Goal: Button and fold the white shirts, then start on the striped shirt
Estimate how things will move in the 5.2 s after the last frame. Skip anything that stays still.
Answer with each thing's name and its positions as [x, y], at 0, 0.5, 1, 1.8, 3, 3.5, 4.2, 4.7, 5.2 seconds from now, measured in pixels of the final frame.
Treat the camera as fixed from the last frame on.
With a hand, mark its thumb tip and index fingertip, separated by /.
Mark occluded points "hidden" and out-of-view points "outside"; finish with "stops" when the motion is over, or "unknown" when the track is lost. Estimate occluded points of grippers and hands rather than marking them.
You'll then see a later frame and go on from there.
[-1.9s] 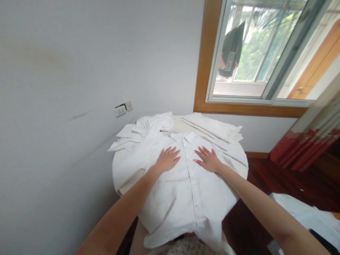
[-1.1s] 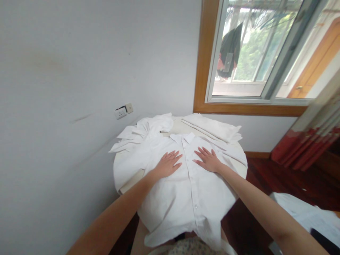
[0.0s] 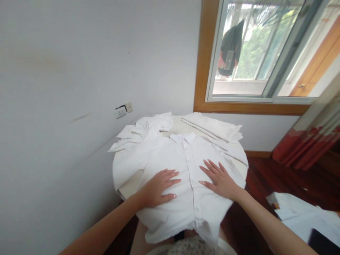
left hand: [174, 198]/[182, 181] [182, 210]/[189, 189] [178, 196]/[182, 181] [178, 146]/[173, 140] [177, 145]/[170, 138] [176, 145]/[172, 138] [175, 143]/[173, 134] [178, 144]/[177, 139] [183, 151]/[180, 145]
right hand: [204, 183]/[200, 167] [201, 197]/[196, 178] [212, 185]/[207, 171] [193, 143]/[195, 138] [193, 140]/[196, 135] [193, 140]/[195, 136] [193, 138]/[191, 134] [184, 142]/[186, 137] [185, 150]/[185, 143]

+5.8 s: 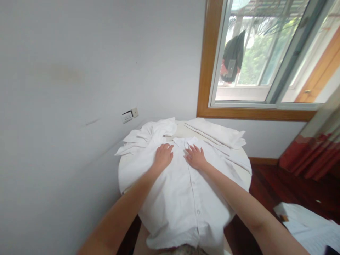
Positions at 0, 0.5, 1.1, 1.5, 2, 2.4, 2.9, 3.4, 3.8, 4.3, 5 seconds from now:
left hand: [171, 153]/[173, 147] [135, 159]/[129, 160] [123, 166]/[118, 171] [117, 179]/[115, 184] [141, 143]/[140, 143] [187, 148]/[186, 142] [161, 145]/[165, 143] [156, 151]/[158, 149] stops
right hand: [185, 156]/[185, 150] [180, 161]/[181, 154] [181, 161]/[181, 153] [181, 160]/[181, 153] [182, 159]/[182, 154] [192, 150]/[189, 149] [187, 152]/[182, 151] [161, 178]/[162, 170] [190, 172]/[184, 175] [213, 174]/[206, 167] [223, 190]/[213, 187]

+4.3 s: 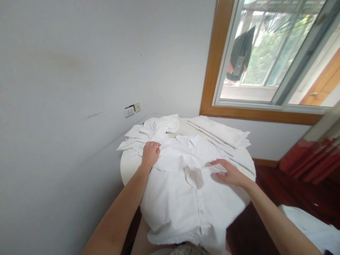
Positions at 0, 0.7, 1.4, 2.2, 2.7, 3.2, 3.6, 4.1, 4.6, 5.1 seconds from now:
left hand: [158, 148]/[161, 146] [158, 148]/[161, 145] [154, 145]/[158, 142] [162, 143]/[162, 147] [170, 142]/[167, 147] [175, 152]/[169, 150] [164, 141]/[160, 144] [159, 143]/[155, 146] [158, 145]/[154, 151] [159, 150]/[155, 152]
right hand: [217, 174]/[210, 167] [227, 191]/[217, 187] [251, 198]/[245, 187] [217, 171]/[207, 170] [187, 156]/[187, 157] [186, 157]/[185, 155] [186, 157]/[185, 156] [187, 155]/[189, 155] [187, 154]/[191, 154] [191, 156]/[194, 157]

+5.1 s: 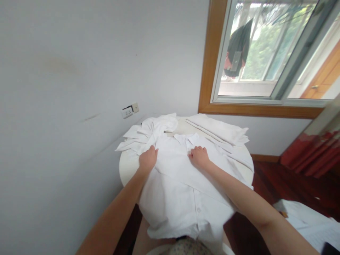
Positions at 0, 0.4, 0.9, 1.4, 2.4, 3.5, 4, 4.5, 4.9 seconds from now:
left hand: [157, 150]/[153, 152] [159, 151]/[152, 150] [162, 140]/[159, 142] [160, 138]/[157, 141] [158, 137]/[153, 139] [156, 142]/[153, 145] [157, 138]/[154, 139] [161, 141]/[160, 140] [170, 156]/[170, 150]

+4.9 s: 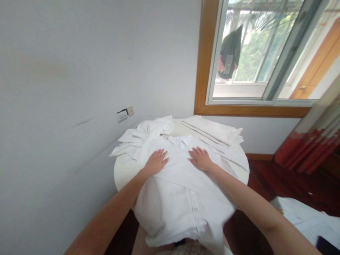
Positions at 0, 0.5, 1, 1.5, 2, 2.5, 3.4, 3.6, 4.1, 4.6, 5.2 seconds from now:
left hand: [168, 159]/[167, 153] [170, 161]/[167, 152] [168, 161]/[168, 154] [168, 161]/[168, 154] [168, 161]/[168, 154] [169, 160]/[170, 154] [191, 161]/[190, 153] stops
right hand: [190, 159]/[189, 152] [189, 161]/[190, 152] [189, 161]/[190, 153] [189, 161]/[190, 153] [189, 161]/[190, 152] [200, 152]/[199, 149] [221, 146]/[221, 147] [223, 148]/[224, 149] [228, 152]/[228, 153] [237, 152]/[239, 155] [198, 148]/[199, 149]

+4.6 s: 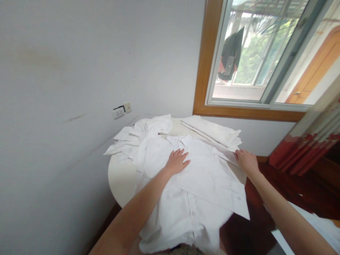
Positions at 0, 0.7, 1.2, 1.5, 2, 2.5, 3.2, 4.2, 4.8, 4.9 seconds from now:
left hand: [189, 161]/[188, 153] [188, 159]/[187, 151] [185, 157]/[189, 150] [175, 156]/[179, 150] [170, 157]/[174, 151] [170, 156]/[174, 151] [171, 169]/[170, 175] [169, 188]/[169, 178] [161, 193]/[160, 183] [161, 195]/[160, 184]
right hand: [235, 154]/[237, 156] [196, 148]/[198, 150] unknown

